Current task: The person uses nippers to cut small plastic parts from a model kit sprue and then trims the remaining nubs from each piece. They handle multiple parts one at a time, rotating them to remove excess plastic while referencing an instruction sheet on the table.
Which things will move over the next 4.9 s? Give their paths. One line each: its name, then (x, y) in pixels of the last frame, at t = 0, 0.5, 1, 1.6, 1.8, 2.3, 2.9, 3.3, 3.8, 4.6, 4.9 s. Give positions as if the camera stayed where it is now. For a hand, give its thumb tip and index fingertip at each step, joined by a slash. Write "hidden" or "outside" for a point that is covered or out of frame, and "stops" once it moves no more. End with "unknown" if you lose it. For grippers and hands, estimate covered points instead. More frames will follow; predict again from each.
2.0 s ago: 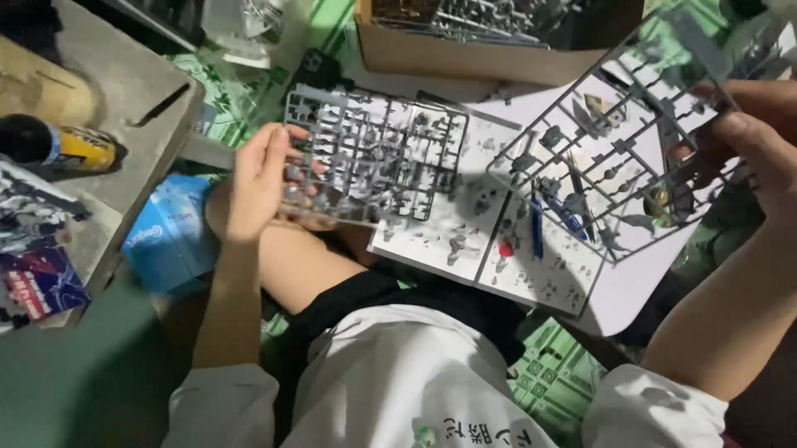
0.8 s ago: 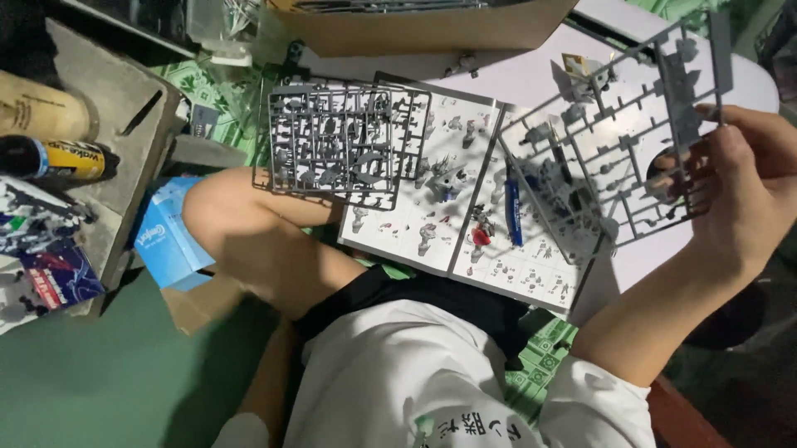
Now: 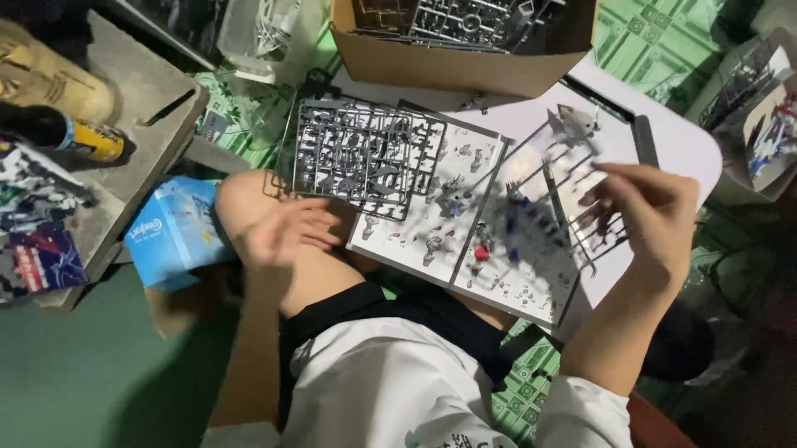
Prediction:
grey sprue with curved parts: (554, 212) (391, 141) (368, 121) (368, 115) (439, 150) (483, 166) (485, 170) (484, 183) (409, 195) (494, 205) (466, 222)
blue-handled nippers: (526, 227) (526, 227) (522, 208) (572, 232) (564, 213) (582, 220) (579, 221) (559, 248) (496, 285) (494, 266) (517, 247)
left hand: (287, 224)/(322, 206) (348, 178)/(361, 165) (300, 154)/(313, 150) (336, 143)/(350, 144) (388, 157)/(402, 153) (378, 179)/(420, 184) (401, 194)/(420, 184) (381, 214)/(387, 219) (341, 207)/(351, 207) (428, 204)/(426, 217) (413, 208)/(407, 214)
right hand: (605, 177)/(596, 166) (554, 178)/(563, 161) (509, 219)/(537, 189) (561, 245)/(559, 212) (530, 206)/(530, 186) (544, 210)/(553, 197) (544, 212)/(555, 201) (507, 236)/(536, 222) (470, 270)/(481, 257) (482, 261)/(477, 228) (505, 228)/(485, 234)

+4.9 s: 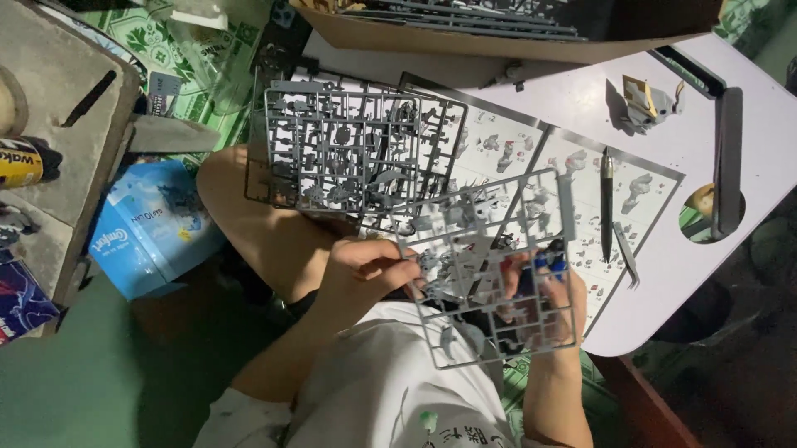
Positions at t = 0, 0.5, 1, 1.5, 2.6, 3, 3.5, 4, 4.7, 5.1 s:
grey sprue with curved parts: (492, 268) (433, 202) (517, 274) (523, 282) (529, 289) (529, 290) (526, 290) (529, 289) (528, 279) (527, 277)
blue-handled nippers: (545, 264) (538, 252) (489, 289) (494, 298) (496, 302) (499, 302) (500, 299) (508, 298) (508, 309) (505, 308)
left hand: (428, 272)/(420, 276) (348, 213)/(349, 247) (441, 268)/(425, 283) (445, 275)/(442, 284) (442, 275)/(438, 287) (445, 272)/(440, 287) (444, 274)/(441, 288) (444, 268)/(439, 286) stops
right hand: (538, 262)/(510, 258) (541, 258)/(504, 244) (524, 260)/(486, 267) (512, 266)/(482, 258) (478, 297)/(487, 264) (472, 292)/(494, 245) (469, 292)/(495, 265) (492, 294)/(502, 283) (473, 303)/(480, 272) (464, 304)/(476, 270)

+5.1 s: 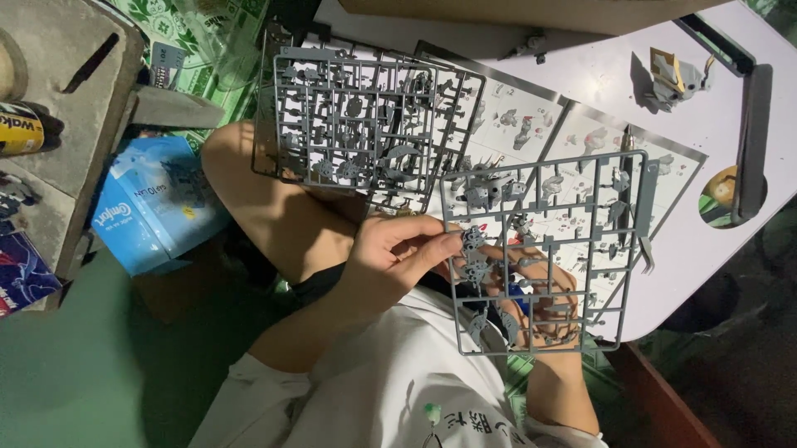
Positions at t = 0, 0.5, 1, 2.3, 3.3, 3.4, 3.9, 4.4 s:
grey sprue with curved parts: (545, 255) (546, 244) (481, 170) (500, 176) (498, 175) (497, 175) (516, 164) (490, 132)
blue-handled nippers: (517, 290) (522, 290) (550, 282) (512, 283) (514, 281) (514, 281) (525, 277) (572, 265)
left hand: (461, 241)/(456, 262) (459, 249)/(458, 253) (417, 241)/(406, 241) (467, 271)/(461, 237) (467, 266)/(460, 231) (463, 271)/(459, 233) (481, 268)/(476, 228) (458, 250)/(467, 214)
right hand: (475, 286)/(488, 251) (487, 278)/(505, 252) (535, 296)/(544, 269) (491, 275)/(492, 267) (494, 275)/(493, 268) (494, 272)/(493, 268) (498, 264)/(498, 253) (555, 272)/(545, 251)

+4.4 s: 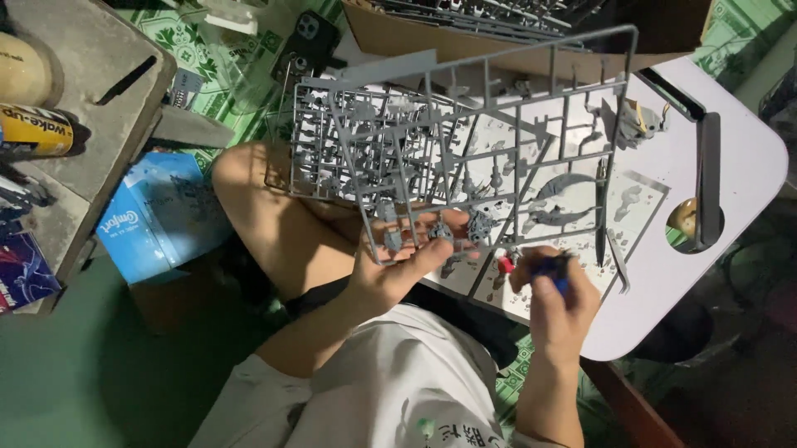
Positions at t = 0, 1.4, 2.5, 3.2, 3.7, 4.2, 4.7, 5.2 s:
grey sprue with curved parts: (486, 149) (493, 166) (559, 164) (543, 235) (509, 308) (503, 312) stops
blue-handled nippers: (555, 273) (508, 270) (598, 280) (552, 263) (528, 275) stops
left hand: (457, 249)/(464, 220) (491, 280)/(482, 251) (457, 242)/(465, 226) (436, 225)/(451, 240) (461, 284)/(473, 275) (466, 281)/(473, 273) stops
right hand: (541, 278)/(532, 261) (484, 269)/(522, 234) (571, 257)/(607, 249) (508, 268)/(511, 260) (513, 287)/(509, 271) (511, 288)/(506, 275) (510, 276)/(507, 268) (501, 268)/(500, 264)

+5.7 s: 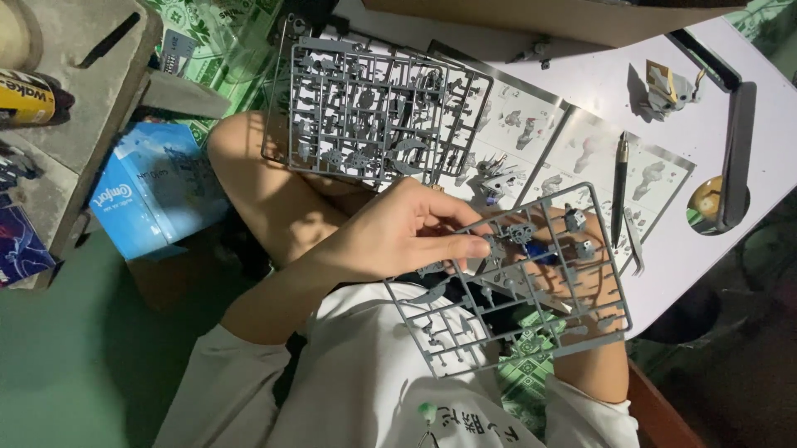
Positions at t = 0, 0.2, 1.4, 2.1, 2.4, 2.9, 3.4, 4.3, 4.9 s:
grey sprue with curved parts: (511, 281) (515, 278) (591, 257) (598, 275) (594, 273) (574, 267) (562, 267) (565, 267) (563, 273)
blue-handled nippers: (536, 250) (540, 252) (564, 258) (532, 247) (531, 246) (542, 264) (591, 255) (668, 278) (666, 281)
left hand: (478, 250)/(487, 244) (483, 246)/(494, 238) (517, 237)/(538, 216) (510, 251)/(541, 225) (509, 248)/(539, 223) (505, 233)/(530, 234) (501, 226)/(533, 233) (497, 242)/(527, 234) (484, 250)/(519, 235)
right hand: (511, 235)/(512, 235) (522, 238)/(522, 239) (603, 229)/(569, 208) (538, 242)/(508, 227) (528, 238)/(512, 216) (528, 250)/(545, 218) (603, 265)/(585, 222) (638, 292)/(637, 260) (632, 295)/(632, 274)

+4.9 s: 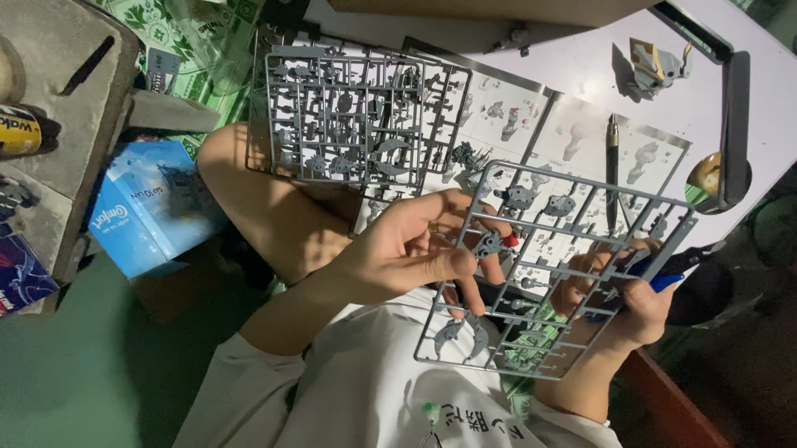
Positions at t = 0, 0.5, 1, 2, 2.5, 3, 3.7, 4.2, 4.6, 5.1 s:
grey sprue with curved parts: (553, 268) (531, 247) (435, 341) (426, 326) (467, 288) (517, 281) (543, 299) (519, 301) (469, 304) (483, 286)
blue-handled nippers: (663, 268) (647, 247) (560, 285) (530, 268) (549, 241) (521, 244) (523, 267) (544, 270) (562, 273) (587, 276)
left hand: (465, 252)/(501, 233) (464, 249)/(470, 248) (470, 290)/(440, 317) (469, 278)/(425, 295) (486, 248)/(481, 252) (489, 234)/(490, 239) (482, 251)/(494, 247) (463, 251)/(473, 258) (425, 258)/(436, 263) (450, 243)/(457, 238)
right hand: (628, 285)/(627, 262) (623, 251)/(608, 214) (535, 297)/(493, 244) (520, 295)/(481, 262) (527, 251)/(499, 216) (544, 274)/(525, 230) (498, 249)/(492, 207) (482, 268)/(486, 225) (476, 282)/(482, 258) (544, 286)/(535, 281)

